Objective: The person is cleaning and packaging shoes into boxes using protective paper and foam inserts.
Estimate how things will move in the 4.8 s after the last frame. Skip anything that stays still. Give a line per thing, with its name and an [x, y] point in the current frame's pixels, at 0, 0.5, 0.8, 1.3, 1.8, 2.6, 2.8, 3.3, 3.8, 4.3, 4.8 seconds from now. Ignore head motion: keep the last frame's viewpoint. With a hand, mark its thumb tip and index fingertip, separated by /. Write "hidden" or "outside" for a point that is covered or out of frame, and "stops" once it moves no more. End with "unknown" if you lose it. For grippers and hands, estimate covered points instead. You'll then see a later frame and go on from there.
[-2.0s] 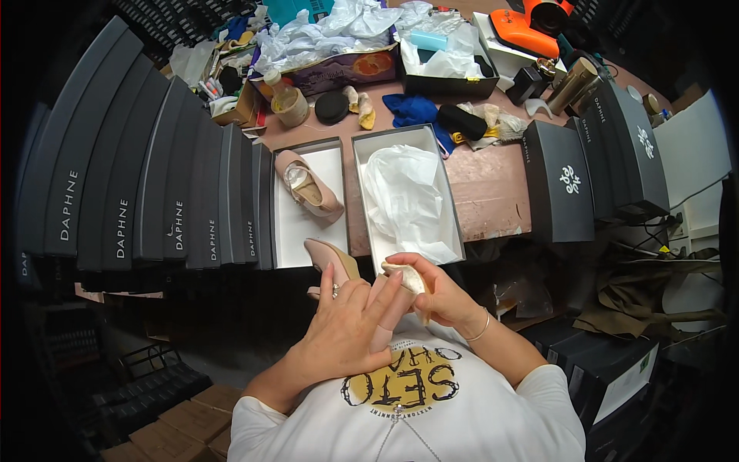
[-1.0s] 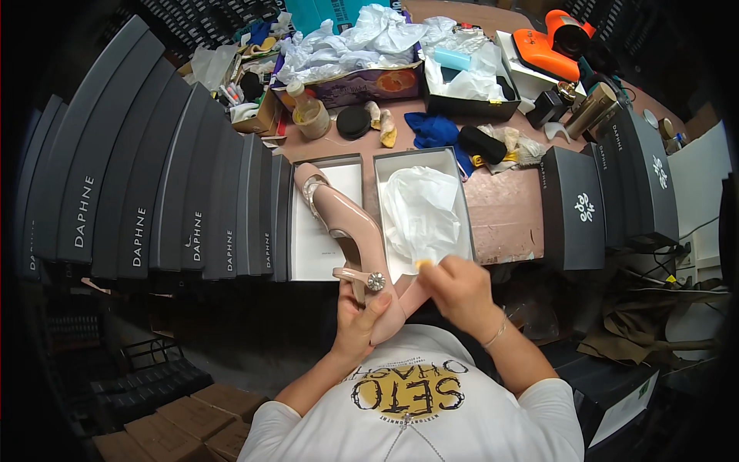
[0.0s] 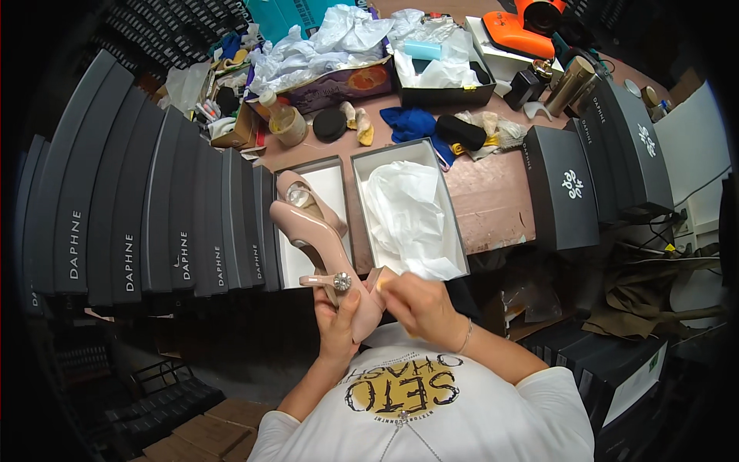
pink high-heeled shoe: [333, 260] [402, 222] [478, 191] [469, 181] [459, 182] [463, 176] [457, 176] [461, 176] [461, 176] [461, 176] [467, 187]
left hand: [355, 291]/[339, 269] [400, 255]/[395, 230] [477, 233]/[471, 213] [477, 212]/[460, 197] [473, 200]/[448, 189] [472, 201]/[449, 187] [465, 199]/[441, 187] [471, 200]/[447, 186] [471, 201]/[448, 188] [469, 199]/[448, 186] [465, 207]/[460, 197]
right hand: [387, 300]/[388, 291] [437, 277]/[445, 271] [490, 267]/[498, 258] [489, 240]/[495, 234] [478, 216]/[481, 215] [474, 217]/[480, 213] [473, 217]/[478, 213] [470, 217]/[474, 213] [470, 218]/[473, 216] [470, 217]/[473, 214] [479, 224]/[481, 216]

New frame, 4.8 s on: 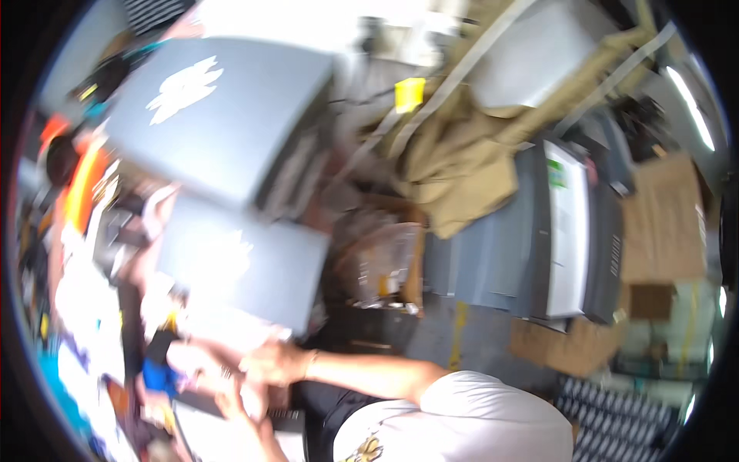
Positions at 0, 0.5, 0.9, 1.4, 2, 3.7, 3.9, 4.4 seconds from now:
pink high-heeled shoe: [217, 370] [245, 452] outside outside outside [233, 451] [234, 440] outside
yellow and white cleaning pad: hidden [323, 386] outside [238, 445] [223, 385] stops
left hand: [236, 384]/[227, 376] outside/[243, 445] outside outside outside outside outside/[234, 458] outside
right hand: [256, 376]/[248, 369] [307, 385]/[300, 378] outside [227, 450]/[221, 447] [169, 335]/[157, 324] [268, 459]/[238, 443] [265, 447]/[239, 430] outside/[258, 460]

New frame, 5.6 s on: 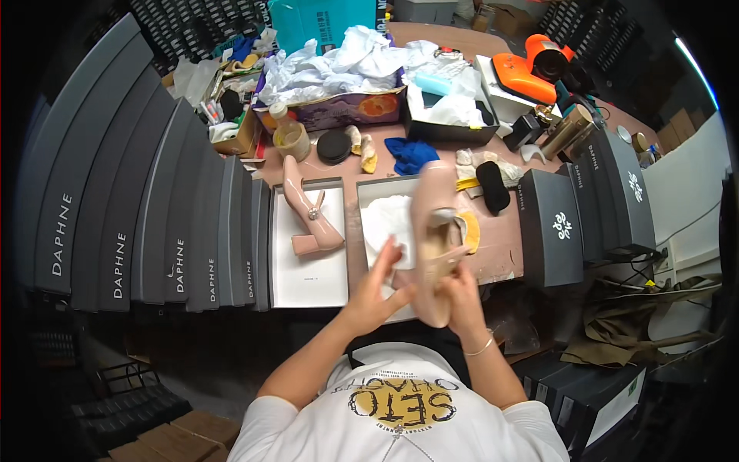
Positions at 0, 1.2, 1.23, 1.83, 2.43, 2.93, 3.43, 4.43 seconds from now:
pink high-heeled shoe: [435, 243] [512, 269] [508, 266] [499, 301] [424, 310] [442, 323] [435, 322] [469, 235]
white tissue shoe bag: [387, 225] [409, 253] [405, 255] [438, 232] [397, 267] [406, 268] [406, 286] [477, 240]
left hand: [413, 289]/[393, 241] [397, 209]/[401, 205] [395, 204]/[398, 202] [412, 212]/[416, 193] [362, 265]/[365, 234] [391, 273]/[402, 236] [387, 251]/[396, 234] [429, 323]/[448, 321]
right hand: [443, 277]/[440, 252] [523, 315]/[494, 285] [524, 310]/[494, 281] [534, 346]/[484, 313] [440, 345]/[424, 318] [470, 349]/[446, 327] [458, 346]/[431, 320] [465, 274]/[457, 249]

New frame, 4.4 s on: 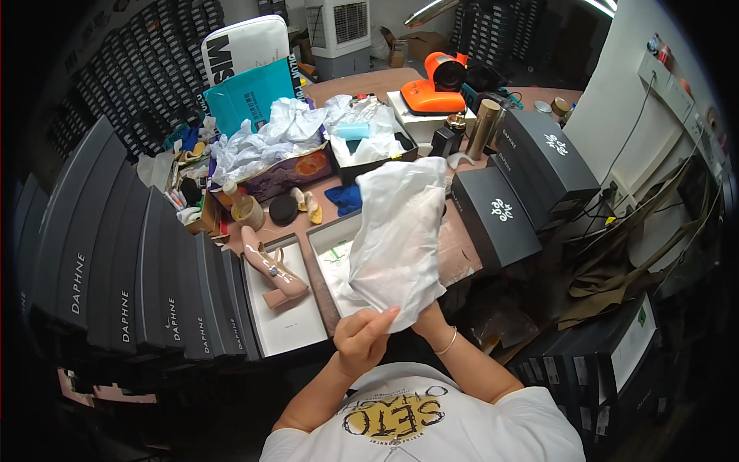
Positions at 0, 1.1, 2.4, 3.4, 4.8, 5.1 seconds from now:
pink high-heeled shoe: [274, 271] [274, 271] [274, 271] [273, 270] [331, 252] [352, 268]
white tissue shoe bag: [398, 240] [474, 256] [463, 245] stops
white tissue shoe bag: hidden [365, 258] [291, 323] [291, 365] [310, 246] [332, 261]
left hand: [386, 323]/[398, 314] [390, 294]/[378, 259] [255, 323]/[279, 310] [258, 347]/[267, 338] [315, 298]/[318, 281] [363, 326]/[369, 312]
right hand: [413, 278]/[402, 261] [459, 263]/[462, 245] [308, 319]/[296, 303] [279, 278]/[280, 261] [345, 274]/[336, 261] [347, 277]/[339, 253]

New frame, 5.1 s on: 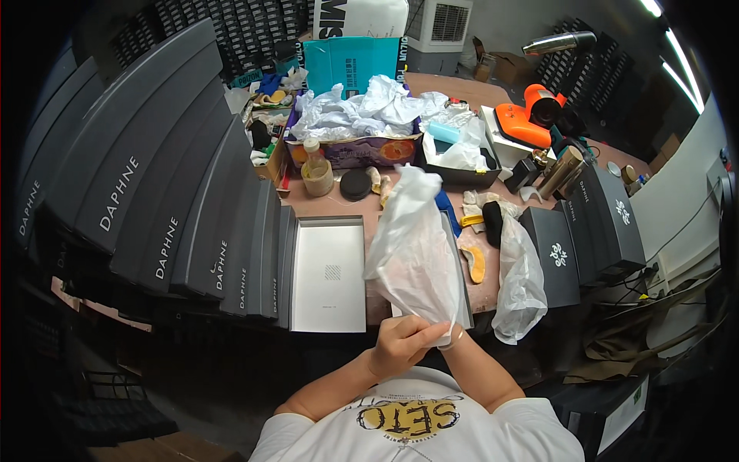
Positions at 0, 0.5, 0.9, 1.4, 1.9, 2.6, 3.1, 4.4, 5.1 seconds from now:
pink high-heeled shoe: [421, 266] [431, 267] [390, 257] hidden hidden hidden hidden hidden hidden
white tissue shoe bag: [520, 280] [520, 280] [520, 280] [520, 280] [520, 280] [511, 284] [533, 264] [417, 275] hidden
white tissue shoe bag: [416, 254] [431, 270] [395, 276] [448, 257] [424, 295] [436, 287] [417, 269] hidden hidden
gray shoebox base: [433, 283] [433, 283] [433, 283] [433, 283] [433, 283] [433, 283] [433, 283] [433, 283] [414, 281]
gray shoebox lid: [330, 274] [330, 274] [330, 274] [330, 274] [330, 274] [330, 274] [330, 274] [345, 248] [413, 274]
left hand: [423, 327]/[438, 316] [425, 355]/[441, 343] [350, 306]/[360, 290] [404, 322]/[398, 303] [432, 291]/[453, 269] [413, 295]/[424, 288] [477, 265]/[478, 268] [360, 292]/[357, 281] [388, 284]/[377, 268]
right hand: [419, 274]/[415, 248] [433, 265]/[418, 247] [385, 294]/[383, 263] [441, 273]/[439, 247] [485, 303]/[494, 262] [513, 314]/[517, 276] [544, 243]/[541, 225] [424, 294]/[427, 266] [444, 263]/[453, 261]

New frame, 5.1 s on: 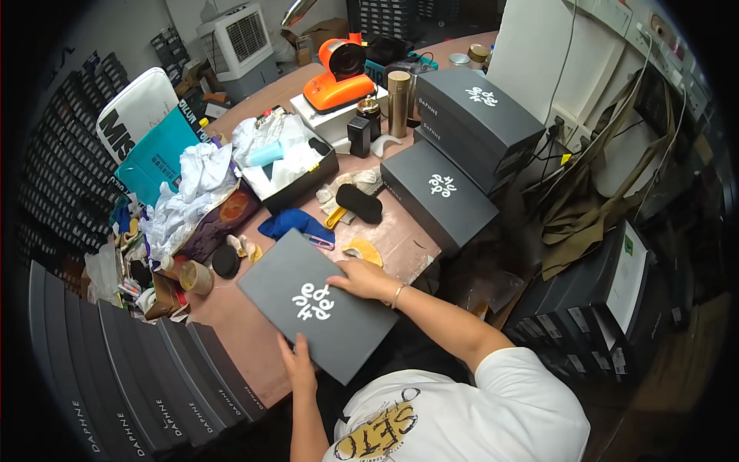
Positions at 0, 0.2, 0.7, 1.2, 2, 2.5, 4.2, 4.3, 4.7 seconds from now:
gray shoebox base: [323, 310] [318, 309] [319, 308] [432, 184] stops
gray shoebox lid: [318, 304] [315, 305] [315, 303] [443, 163] stops
black oval sponge: [359, 203] [359, 203] [359, 203] [359, 203] [329, 222] [285, 142] stops
bunch of white and yellow rags: [338, 196] [338, 196] [338, 196] [338, 196] [327, 200] [269, 182] [264, 188] stops
gray shoebox lid: hidden hidden hidden hidden hidden hidden [298, 323] [298, 313] [246, 338]
left hand: [298, 334]/[285, 323] [291, 330]/[296, 325] [278, 314]/[289, 309] [362, 235]/[330, 202] [314, 229]/[315, 213] [271, 190]/[250, 182] [282, 362]/[290, 350] [279, 360]/[288, 348] [267, 386]/[228, 360]
right hand: [332, 279]/[343, 267] [320, 277]/[334, 269] [320, 273]/[328, 271] [449, 173]/[453, 142] [433, 209]/[434, 174] [435, 207]/[436, 174] [353, 319]/[353, 317] [352, 305]/[350, 307] [312, 393]/[301, 378]

